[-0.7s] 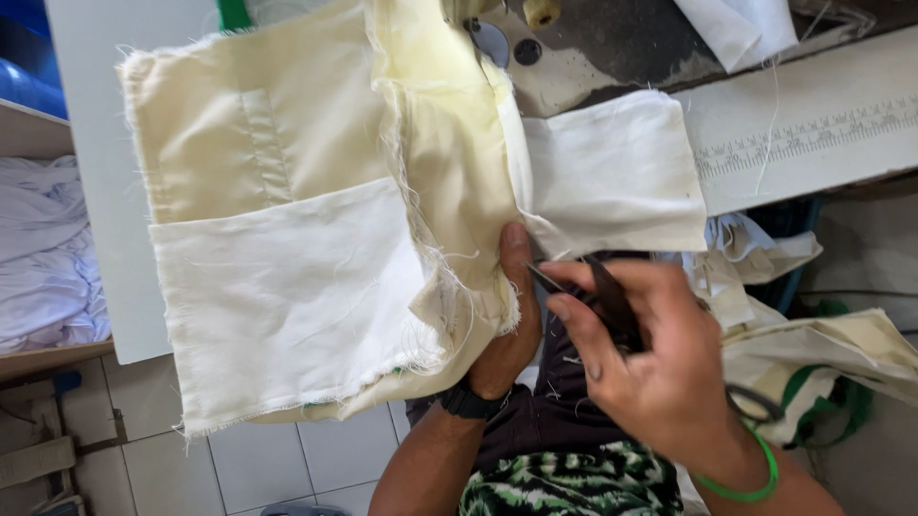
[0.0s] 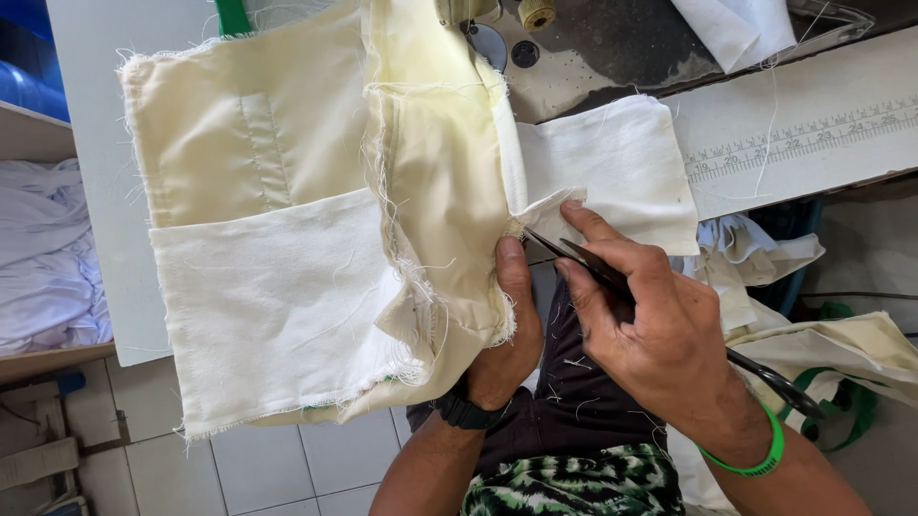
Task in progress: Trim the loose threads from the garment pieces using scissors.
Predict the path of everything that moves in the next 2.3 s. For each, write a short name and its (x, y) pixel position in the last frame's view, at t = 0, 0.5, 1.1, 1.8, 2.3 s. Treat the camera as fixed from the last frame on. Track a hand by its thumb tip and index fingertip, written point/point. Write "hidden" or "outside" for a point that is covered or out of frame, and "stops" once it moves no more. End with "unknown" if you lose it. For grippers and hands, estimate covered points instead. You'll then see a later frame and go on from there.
black scissors: (617, 287) (601, 284) (590, 282) (630, 256) (605, 283)
left hand: (519, 249)/(489, 222) (520, 250)/(486, 218) (535, 264)/(522, 241) (533, 256)/(500, 227) (505, 231)/(466, 194)
right hand: (560, 267)/(588, 241) (559, 257)/(572, 235) (557, 254)/(571, 232) (583, 238)/(592, 186) (539, 254)/(552, 246)

